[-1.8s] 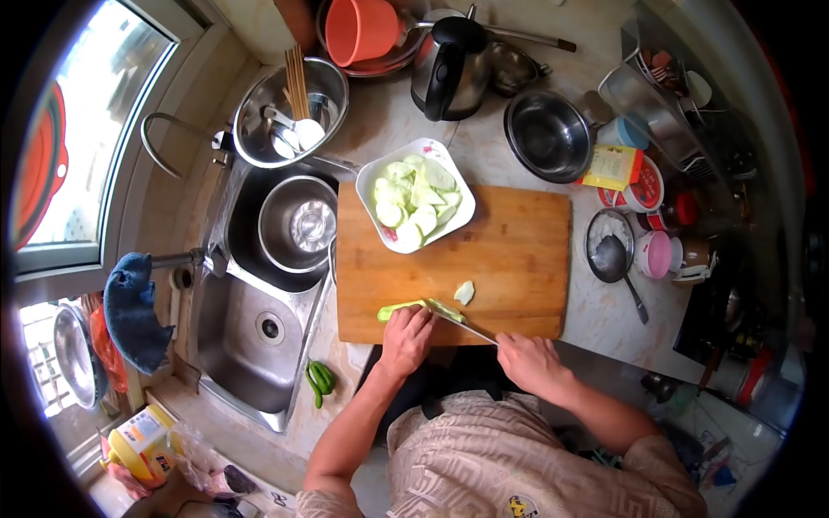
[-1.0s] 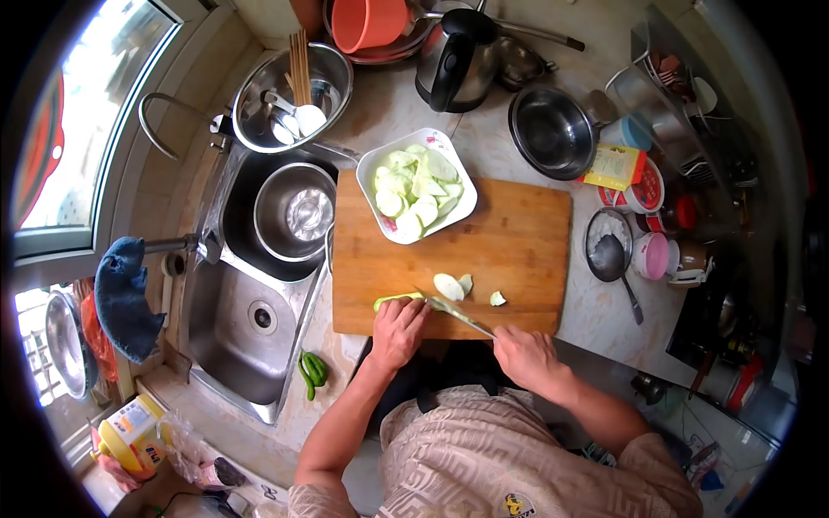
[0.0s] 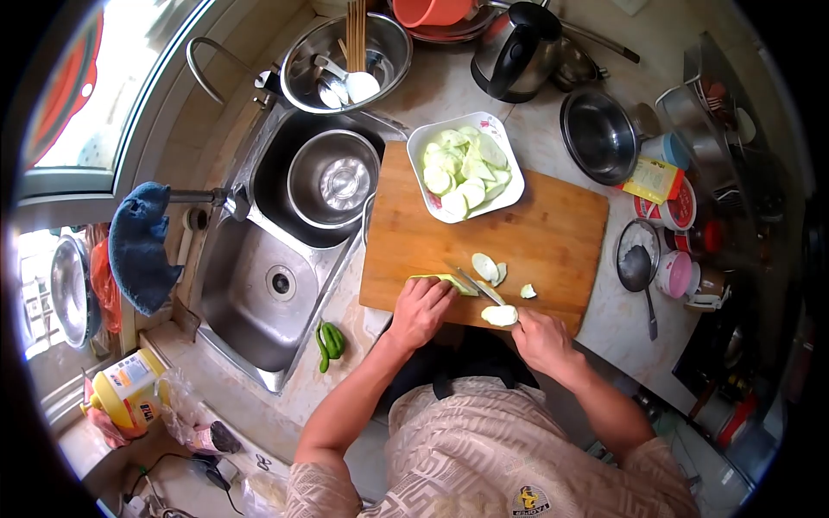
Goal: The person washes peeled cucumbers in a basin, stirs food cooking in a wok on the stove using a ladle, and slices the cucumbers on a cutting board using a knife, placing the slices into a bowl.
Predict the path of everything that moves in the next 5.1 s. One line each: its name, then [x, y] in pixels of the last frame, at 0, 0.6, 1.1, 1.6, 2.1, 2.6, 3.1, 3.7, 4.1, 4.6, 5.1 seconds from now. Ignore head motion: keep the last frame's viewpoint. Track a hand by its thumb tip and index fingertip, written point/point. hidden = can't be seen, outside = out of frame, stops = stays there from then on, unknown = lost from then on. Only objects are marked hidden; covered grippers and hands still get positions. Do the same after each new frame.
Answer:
steel cleaver with dark handle: [490, 295] [520, 282] [537, 211] [543, 199] [560, 198] [554, 248] [561, 330] [524, 295] [539, 218] [520, 223] [543, 279]
peeled cucumber piece: [440, 282] [449, 305] [449, 305] [449, 305] [449, 305] [449, 305] [449, 305] [449, 305] [449, 305] [449, 305] [457, 302]
small bunch of cucumber slices: [488, 268] [488, 268] [488, 268] [488, 268] [488, 268] [488, 268] [488, 268] [502, 264] [504, 174] hidden hidden
left hand: [447, 303]/[456, 287] [441, 299]/[438, 277] [507, 219]/[513, 178] [510, 200]/[521, 161] [407, 154]/[406, 136] [391, 176]/[385, 166] [484, 276]/[485, 252] [499, 274]/[506, 246] [448, 261]/[442, 231] [482, 185]/[486, 166] [440, 314]/[447, 285]
right hand: [516, 324]/[521, 323] [545, 316]/[552, 296] [544, 249]/[554, 221] [555, 234]/[564, 214] [588, 244]/[601, 222] [580, 298]/[591, 275] [564, 350]/[558, 363] [536, 315]/[535, 335] [546, 258]/[551, 263] [539, 267]/[541, 281] [551, 318]/[551, 319]

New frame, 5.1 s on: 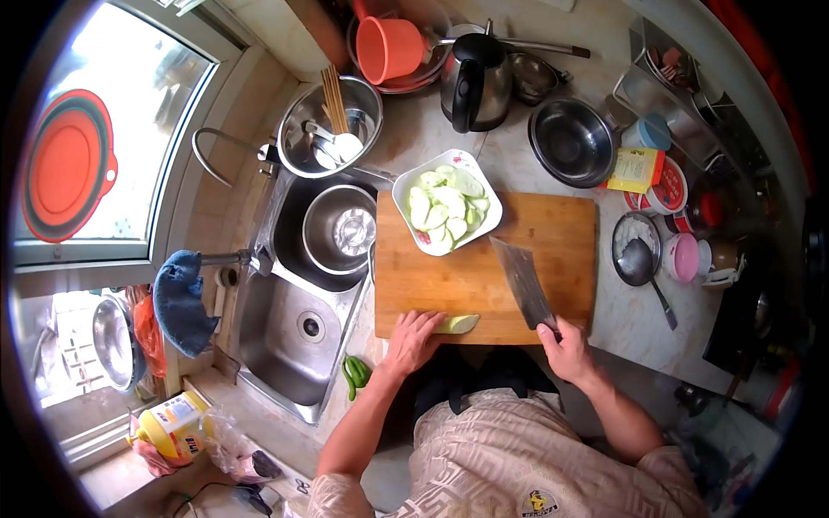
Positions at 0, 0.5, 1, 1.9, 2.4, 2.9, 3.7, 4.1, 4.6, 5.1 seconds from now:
steel cleaver with dark handle: [528, 291] [502, 305] [500, 312] [495, 309] [493, 312] [492, 314] [483, 304] [483, 303] [495, 330] [486, 312]
peeled cucumber piece: [451, 324] [459, 291] [449, 290] [437, 295] [433, 296] [433, 297] [432, 301] [431, 298] [423, 285] [428, 299]
left hand: [444, 337]/[445, 310] [458, 314]/[461, 293] [460, 314]/[462, 296] [455, 316]/[456, 297] [452, 317]/[453, 299] [449, 317]/[449, 301] [442, 319]/[441, 304] [442, 309]/[440, 295] [427, 290]/[421, 284] [436, 319]/[436, 302]
right hand: [541, 327]/[544, 328] [531, 325]/[532, 316] [533, 333]/[536, 323] [525, 324]/[531, 321] [520, 323]/[527, 320] [517, 324]/[524, 322] [504, 319]/[514, 318] [506, 320]/[519, 321] [519, 344]/[530, 345] [512, 324]/[519, 320]

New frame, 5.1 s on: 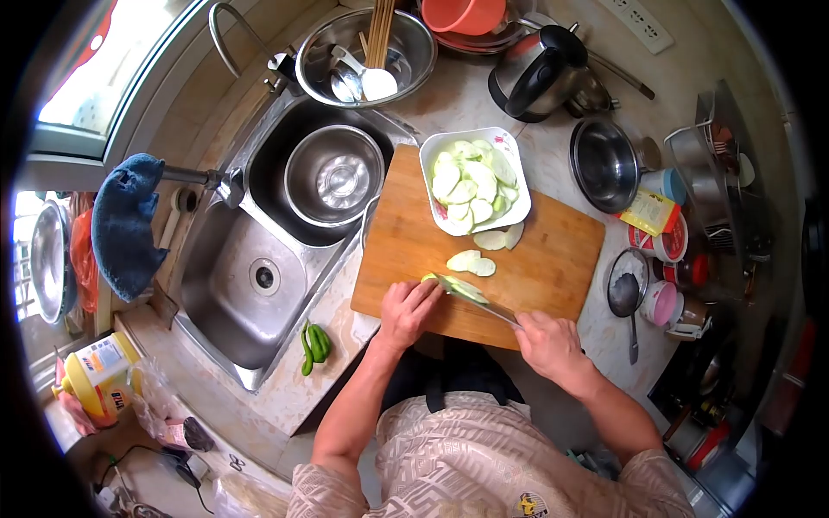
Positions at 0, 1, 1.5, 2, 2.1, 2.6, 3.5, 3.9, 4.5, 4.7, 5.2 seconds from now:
steel cleaver with dark handle: [492, 310] [483, 292] [490, 304] [480, 309] [480, 310] [477, 299] [470, 312] [481, 292] [532, 229] [537, 226] [559, 257]
left hand: [432, 305]/[438, 286] [429, 305]/[433, 286] [428, 297]/[432, 282] [426, 302]/[429, 287] [427, 302]/[429, 286] [427, 297]/[429, 285] [421, 305]/[426, 287] [424, 295]/[427, 285] [499, 230]/[503, 203] [500, 215]/[497, 178] [425, 168]/[423, 155]
right hand: [518, 329]/[526, 327] [503, 310]/[512, 310] [510, 324]/[520, 326] [506, 327]/[515, 326] [504, 327]/[513, 326] [493, 320]/[504, 323] [488, 327]/[499, 329] [503, 318]/[512, 323] [537, 272]/[553, 240] [542, 270]/[558, 240] [580, 307]/[588, 288]

